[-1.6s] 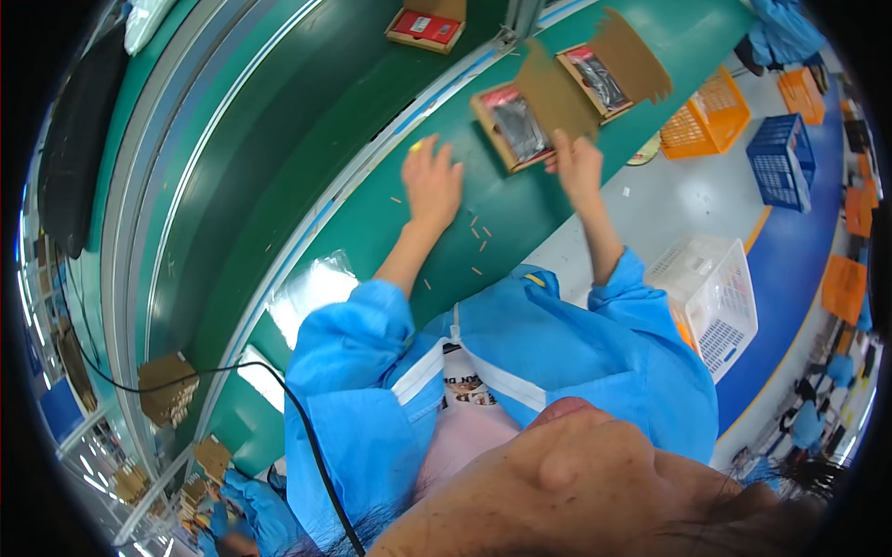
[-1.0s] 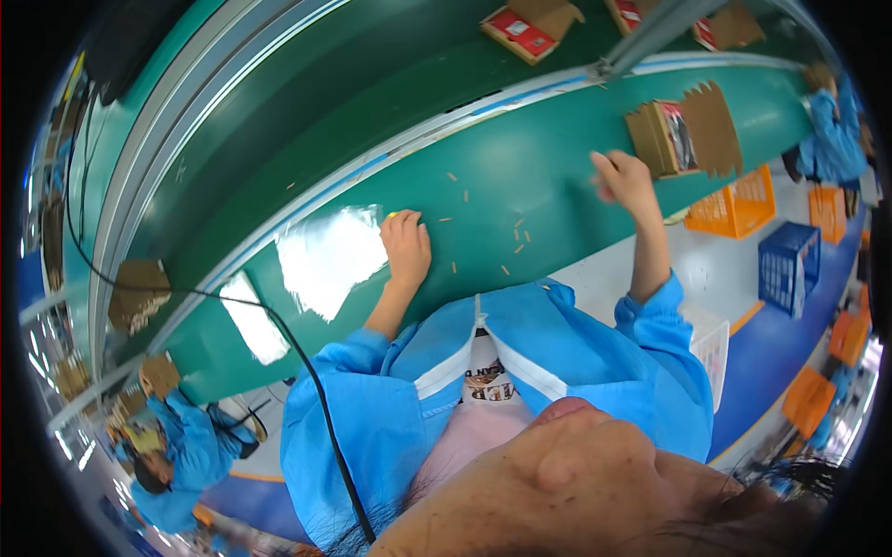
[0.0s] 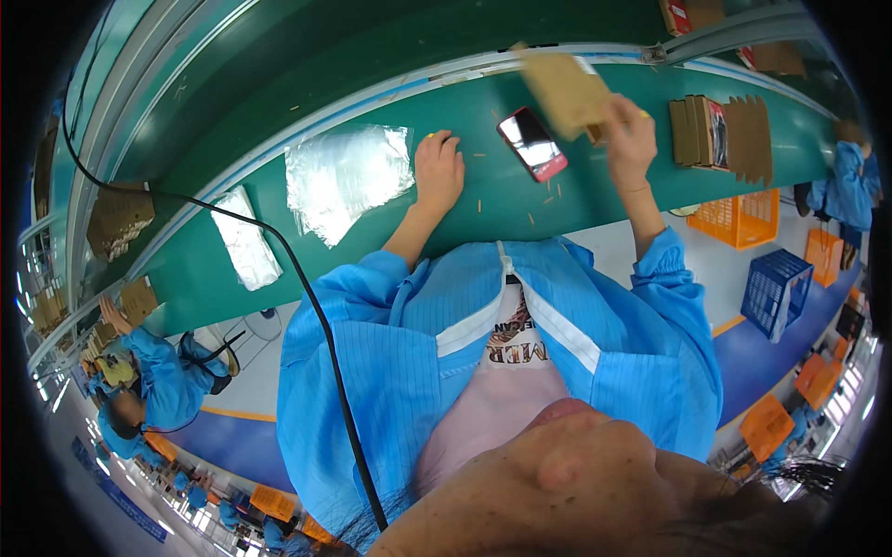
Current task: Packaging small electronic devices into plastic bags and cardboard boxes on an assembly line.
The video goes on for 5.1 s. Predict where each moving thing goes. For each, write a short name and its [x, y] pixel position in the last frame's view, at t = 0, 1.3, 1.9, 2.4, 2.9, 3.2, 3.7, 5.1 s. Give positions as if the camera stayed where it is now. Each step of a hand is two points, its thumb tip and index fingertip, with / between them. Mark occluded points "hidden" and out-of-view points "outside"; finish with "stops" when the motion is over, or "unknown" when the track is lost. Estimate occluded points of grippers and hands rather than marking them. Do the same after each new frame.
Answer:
open cardboard box: [564, 92] [627, 122] [627, 122] [627, 122] [627, 122] [627, 122] [627, 122] [609, 128]
red handheld device: [532, 143] [512, 143] [451, 167] [478, 161] [501, 167] [508, 168] [505, 160] [590, 128]
clear plastic bag: hidden [423, 136] [415, 138] [432, 130] [488, 154] [504, 163] [502, 160] [590, 128]
left hand: [459, 156]/[456, 140] [437, 163]/[432, 155] [415, 143]/[416, 141] [436, 145]/[436, 146] [501, 185]/[500, 177] [535, 217]/[540, 204] [487, 149]/[504, 156] [543, 123]/[541, 95]
right hand: [612, 124]/[609, 105] [545, 147]/[533, 141] [475, 185]/[487, 171] [501, 176]/[494, 182] [528, 168]/[515, 175] [536, 174]/[518, 181] [528, 204]/[522, 177] [624, 152]/[618, 165]

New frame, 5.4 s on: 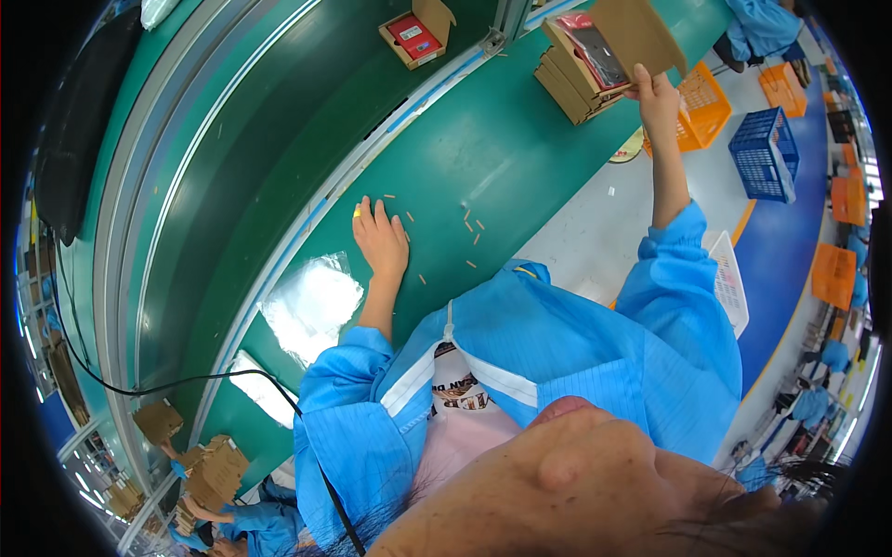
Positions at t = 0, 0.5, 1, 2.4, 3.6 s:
open cardboard box: [418, 33] [418, 33] [377, 122] [486, 123] [486, 123]
red handheld device: [413, 38] [413, 38] hidden [450, 214] [374, 261]
left hand: [395, 219]/[381, 202] [395, 226]/[379, 209] [398, 225]/[383, 209] [389, 251]/[385, 249] [400, 251]/[397, 242]
right hand: [636, 67]/[633, 76] [448, 103]/[464, 93] [448, 105]/[426, 88] [445, 178]/[463, 171] [413, 242]/[423, 248]

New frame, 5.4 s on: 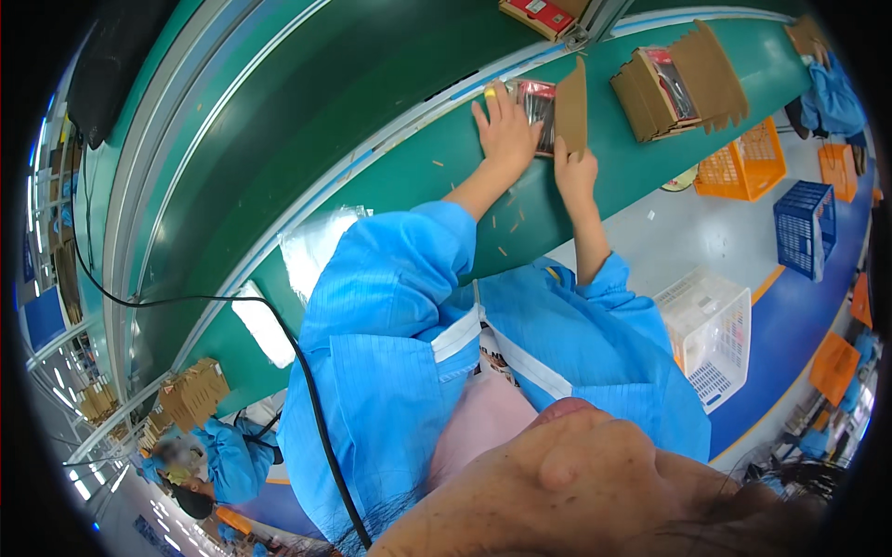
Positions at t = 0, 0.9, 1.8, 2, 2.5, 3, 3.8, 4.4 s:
open cardboard box: [548, 116] [694, 80] stops
open cardboard box: [544, 14] [544, 14] [501, 7] [480, 64] [560, 104] [569, 116] stops
red handheld device: [532, 114] [678, 82] stops
red handheld device: [539, 13] [539, 13] [500, 18] [496, 55] [483, 171] [467, 161] [432, 222] [433, 215]
clear plastic bag: [532, 114] [678, 82] stops
clear plastic bag: hidden hidden hidden hidden hidden [385, 214] [389, 205] [399, 195]
left hand: [538, 125]/[516, 96] [448, 179]/[440, 158] [440, 187]/[441, 172] [437, 183]/[437, 171] [391, 215]/[384, 200] [418, 238]/[405, 223] [394, 216]/[396, 215] [433, 231]/[432, 222]
right hand: [560, 138]/[565, 140] [709, 117]/[720, 138] [535, 13]/[540, 16] [543, 86]/[526, 65] [591, 131]/[596, 135] [471, 180]/[458, 138] [456, 236]/[468, 229] [456, 222]/[458, 230]

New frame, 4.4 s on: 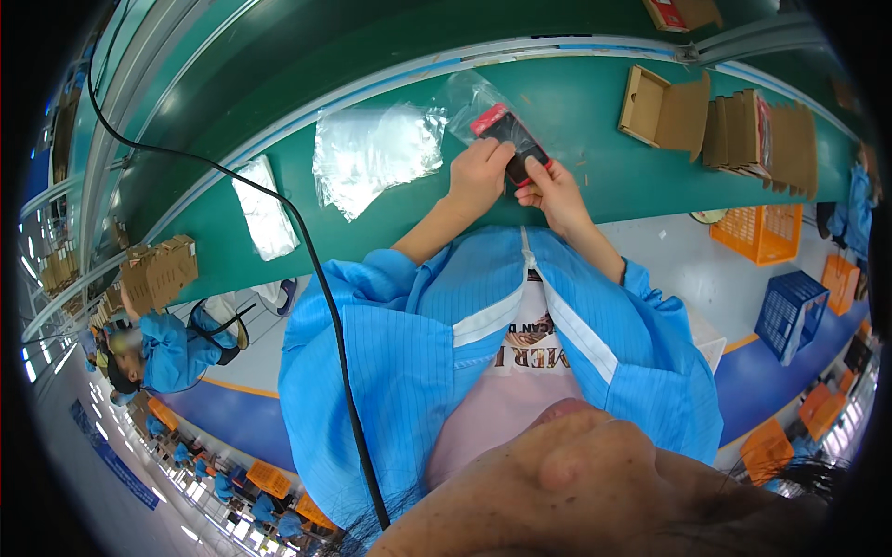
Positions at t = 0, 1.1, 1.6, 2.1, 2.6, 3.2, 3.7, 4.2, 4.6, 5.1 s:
open cardboard box: [663, 110] [663, 110] [662, 108] [593, 111] [721, 116] [788, 142] stops
open cardboard box: [679, 14] [679, 14] [679, 14] [679, 14] [679, 14] [679, 14] outside [571, 112] [655, 113] [655, 113]
red handheld device: [510, 143] [535, 154] [577, 104] [582, 108] [702, 108] [776, 135] stops
red handheld device: [666, 14] [666, 14] [666, 14] [666, 14] [666, 14] [666, 14] outside [579, 57] [561, 125] [550, 128]
clear plastic bag: [479, 111] [531, 153] [574, 100] [581, 108] [701, 108] [776, 135] stops
left hand: [506, 158]/[509, 149] [531, 142]/[549, 160] [576, 103]/[568, 101] [586, 118]/[585, 86] [513, 104]/[506, 73] [505, 119]/[497, 92] [510, 123]/[502, 94] [505, 119]/[497, 93] [470, 146]/[461, 124] [478, 153]/[471, 136]
right hand: [532, 158]/[527, 167] [546, 172]/[553, 164] [659, 134]/[663, 138] [601, 143]/[604, 134] [738, 154]/[732, 158] [730, 141]/[724, 158] [620, 8]/[634, 12] [621, 142]/[603, 118] [652, 151]/[657, 169] [543, 130]/[542, 88]

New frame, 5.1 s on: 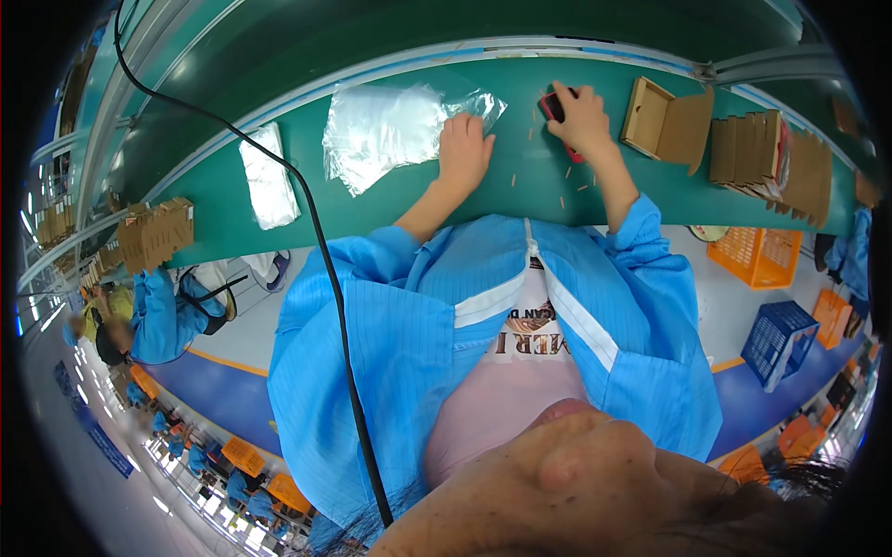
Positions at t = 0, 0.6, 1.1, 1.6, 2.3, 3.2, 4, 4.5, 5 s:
open cardboard box: [666, 123] [666, 123] [666, 123] [666, 123] [666, 123] [670, 126] [799, 167] [793, 166] [784, 163]
red handheld device: [563, 124] [534, 115] [525, 135] [541, 131] [552, 149] [648, 124] [784, 153] [780, 156] [769, 156]
clear plastic bag: [472, 110] [471, 105] [483, 97] [532, 127] [553, 147] [650, 124] [786, 154] [782, 157] [771, 156]
left hand: [489, 140]/[485, 123] [488, 120]/[486, 120] [504, 139]/[510, 130] [559, 176]/[562, 172] [551, 129]/[562, 145] [634, 105]/[633, 78] [797, 104]/[781, 104] [782, 100]/[771, 110] [754, 105]/[741, 115]
right hand: [556, 125]/[560, 85] [556, 133]/[554, 121] [536, 154]/[539, 160] [555, 149]/[540, 148] [558, 172]/[560, 170] [673, 155]/[668, 168] [793, 210]/[772, 197] [786, 213]/[769, 202] [770, 209]/[753, 183]

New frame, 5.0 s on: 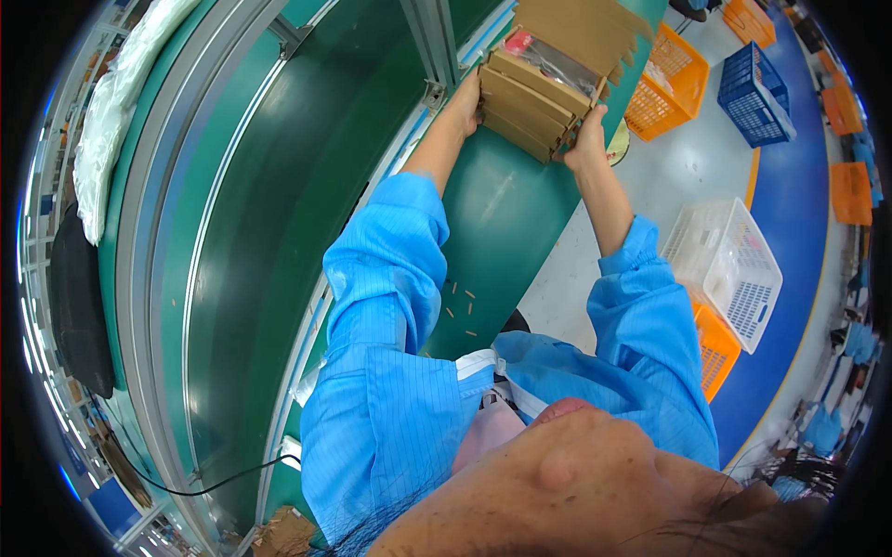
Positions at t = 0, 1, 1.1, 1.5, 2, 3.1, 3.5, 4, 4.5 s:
stack of cardboard boxes: [544, 91] [279, 235] [266, 244] [232, 319] stops
left hand: [485, 60]/[499, 74] [242, 236]/[247, 226] [250, 231]/[247, 227] [320, 344]/[315, 339] [391, 426]/[376, 430] [347, 406]/[346, 409] [331, 397]/[331, 401] [340, 383]/[336, 380] [341, 398]/[344, 398]
right hand: [606, 101]/[575, 100] [310, 197]/[304, 195] [311, 198]/[313, 199] [374, 286]/[366, 264] [380, 300]/[364, 286] [349, 371]/[319, 371] [345, 353]/[316, 365] [349, 358]/[320, 365] [317, 468]/[268, 444]

